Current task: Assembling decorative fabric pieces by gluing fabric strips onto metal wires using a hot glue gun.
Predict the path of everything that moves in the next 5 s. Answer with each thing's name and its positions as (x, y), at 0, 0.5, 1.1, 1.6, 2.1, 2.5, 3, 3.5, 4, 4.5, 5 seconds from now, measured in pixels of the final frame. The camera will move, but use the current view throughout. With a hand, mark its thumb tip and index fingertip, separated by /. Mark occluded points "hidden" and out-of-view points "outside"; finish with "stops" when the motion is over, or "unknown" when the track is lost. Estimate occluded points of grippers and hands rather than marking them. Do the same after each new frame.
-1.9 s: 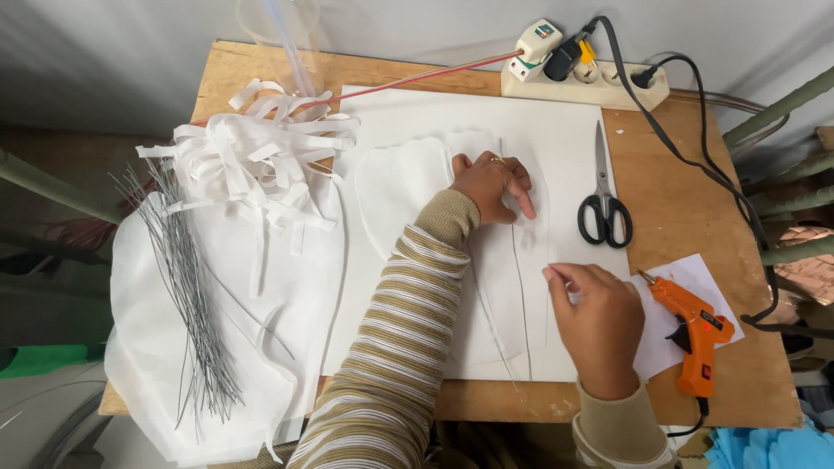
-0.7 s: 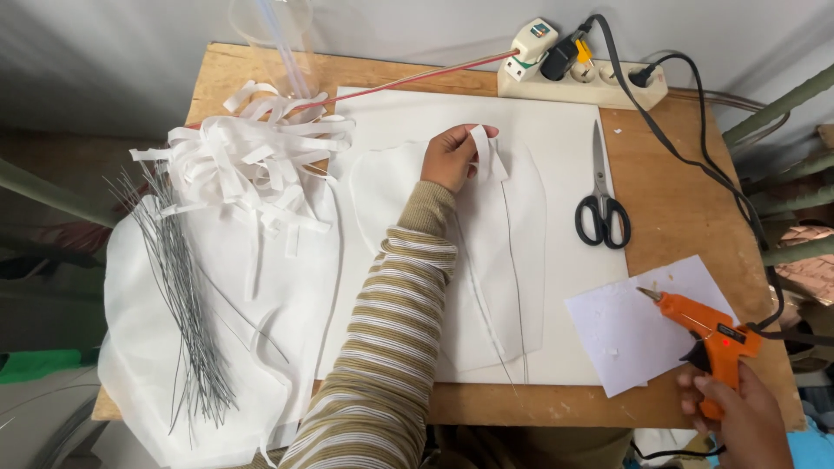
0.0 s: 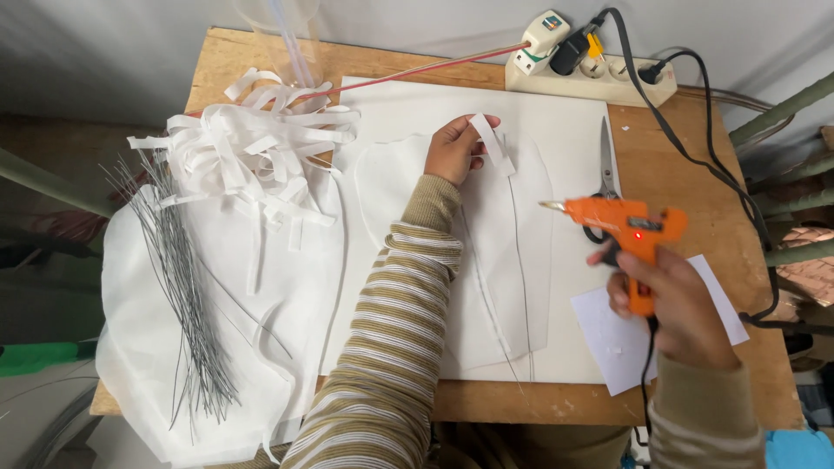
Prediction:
orange hot glue gun: (635, 231) (585, 183) (584, 187) (581, 182) (583, 187) (580, 187) (578, 185) (581, 192) (581, 193) (580, 197) (582, 202)
right hand: (623, 256)/(605, 246) (578, 206)/(567, 210) (576, 210)/(567, 210) (574, 205)/(564, 207) (576, 210)/(566, 209) (573, 209)/(568, 216) (572, 209)/(571, 218) (575, 216)/(578, 229) (575, 218)/(583, 237) (576, 224)/(588, 244) (577, 230)/(591, 254)

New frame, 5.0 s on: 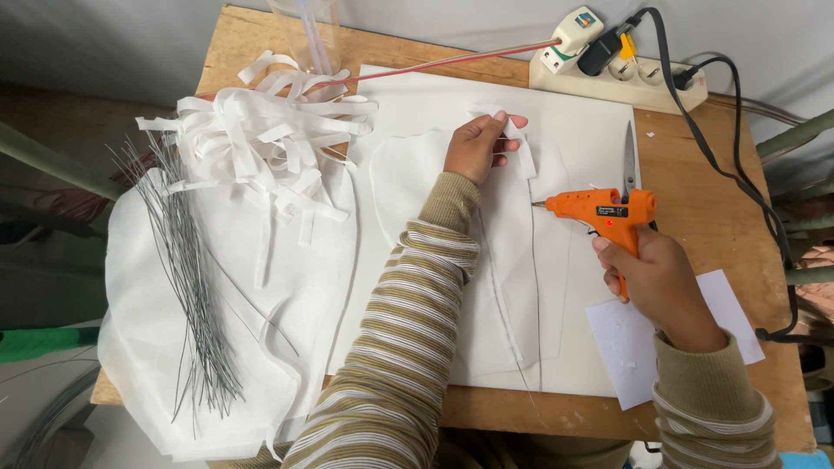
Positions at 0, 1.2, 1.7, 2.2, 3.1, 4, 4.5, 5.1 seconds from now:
orange hot glue gun: (610, 214) (613, 198) (608, 186) (605, 192) (605, 190) (606, 218) (599, 219) (596, 219)
right hand: (600, 241)/(613, 267) (598, 225)/(599, 240) (593, 213)/(597, 231) (592, 220)/(602, 243) (593, 217)/(604, 240) (597, 243)/(602, 265) stops

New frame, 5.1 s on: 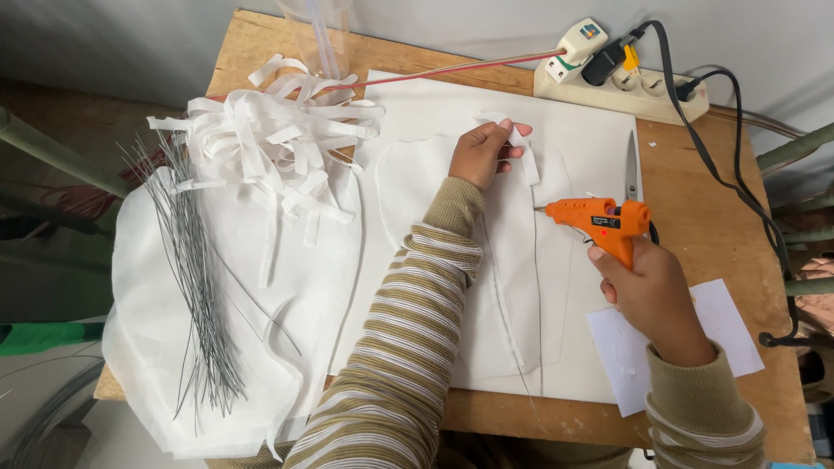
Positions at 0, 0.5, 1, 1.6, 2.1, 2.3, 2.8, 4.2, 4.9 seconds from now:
orange hot glue gun: (605, 224) (622, 237) (726, 332) (747, 354) stops
white fabric strip: (524, 145) (526, 146) (536, 146) (569, 152) (570, 173) (571, 187) (556, 221) (552, 260) (552, 260)
left hand: (509, 121)/(527, 132) (510, 121)/(528, 132) (527, 134)/(507, 154) (559, 164)/(569, 149) (532, 152)/(544, 149) (525, 174)/(530, 170) (524, 176)/(528, 174) (534, 231)/(532, 176) (540, 243)/(536, 150)
right hand: (597, 250)/(601, 268) (606, 263)/(610, 277) (693, 343)/(683, 345) (651, 290)/(656, 271) (560, 184)/(560, 178) (570, 190)/(567, 188) (540, 239)/(550, 245) (581, 226)/(555, 213) (579, 206)/(548, 174)

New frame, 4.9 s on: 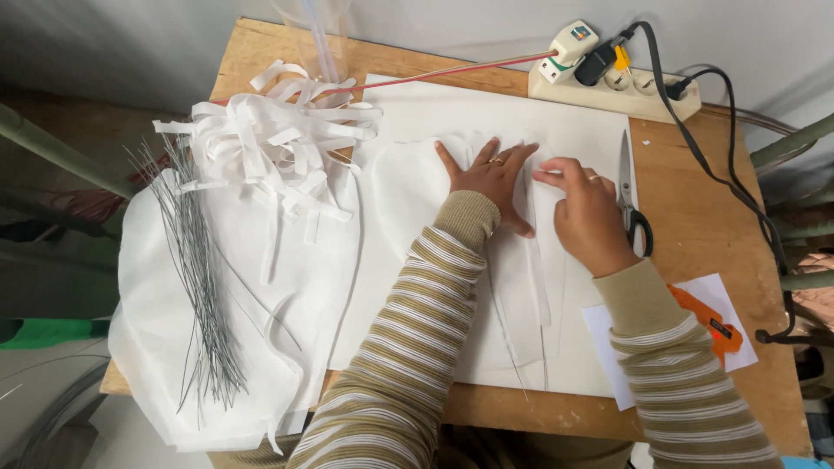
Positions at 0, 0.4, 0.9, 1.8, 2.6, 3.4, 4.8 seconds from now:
left hand: (534, 241)/(529, 150) (530, 240)/(524, 143) (527, 241)/(521, 147) (533, 246)/(525, 149) (531, 247)/(526, 161) (533, 252)/(524, 157) (501, 224)/(546, 254)
right hand: (572, 204)/(541, 173) (558, 199)/(536, 173) (566, 225)/(543, 202) (561, 216)/(537, 188) (549, 252)/(535, 231) (572, 219)/(542, 191) (701, 372)/(737, 380)

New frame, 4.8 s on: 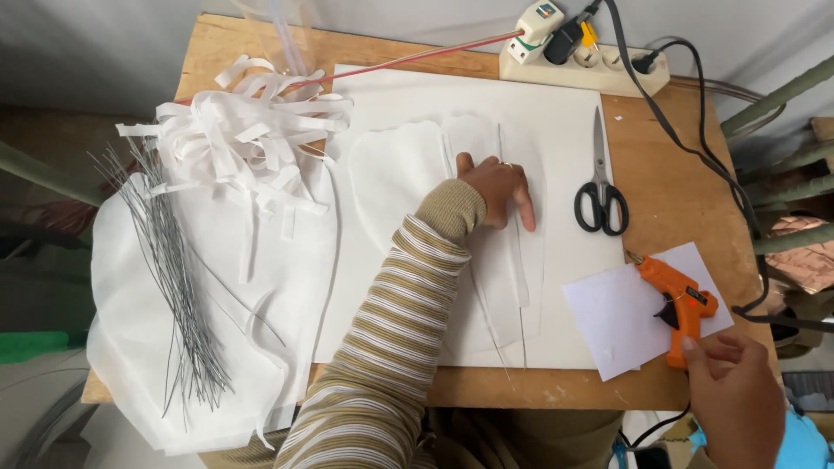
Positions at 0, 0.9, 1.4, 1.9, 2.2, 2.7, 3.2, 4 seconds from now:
orange hot glue gun: (685, 300) (696, 308) (623, 241) (576, 214) (576, 216) (577, 218) (578, 220) (575, 226)
white fabric strip: (516, 242) (527, 204) (511, 162) (508, 155) stops
left hand: (483, 209)/(529, 236) (515, 192)/(542, 189) (506, 150)/(527, 150) (508, 137)/(518, 148) stops
right hand: (686, 341)/(721, 346) (685, 359)/(671, 324) (610, 272)/(591, 254) (568, 243)/(555, 240) (568, 245)/(556, 241) (567, 247)/(556, 240) (567, 247)/(563, 253) (566, 253)/(569, 262)

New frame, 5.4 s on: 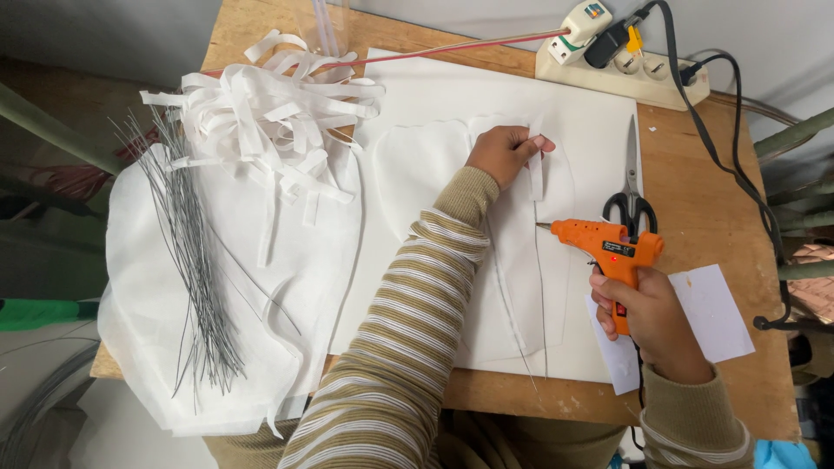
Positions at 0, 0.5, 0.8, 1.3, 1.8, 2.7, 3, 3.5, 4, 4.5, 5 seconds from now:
orange hot glue gun: (614, 250) (614, 255) (618, 253) (611, 250) (612, 256) (629, 274) (715, 335) (731, 344) stops
white fabric strip: (537, 159) (537, 158) (537, 158) (536, 157) (536, 158) (535, 156) (537, 137) (560, 144) (577, 164) (567, 211) (545, 238)
left hand: (540, 138)/(550, 149) (540, 138)/(551, 149) (540, 138)/(550, 149) (540, 138)/(550, 151) (539, 139)/(549, 150) (540, 138)/(551, 148) (549, 141)/(559, 143) (567, 166)/(561, 162) (569, 189)/(581, 158) (534, 185)/(537, 180) (530, 187)/(533, 181)
right hand: (595, 280)/(597, 289) (596, 285)/(596, 294) (596, 280)/(583, 276) (592, 276)/(590, 287) (594, 283)/(592, 296) (606, 300)/(598, 304) (700, 351)/(696, 343) (721, 349)/(734, 385) (547, 207)/(554, 193) (557, 221)/(561, 219) (545, 252)/(542, 244)

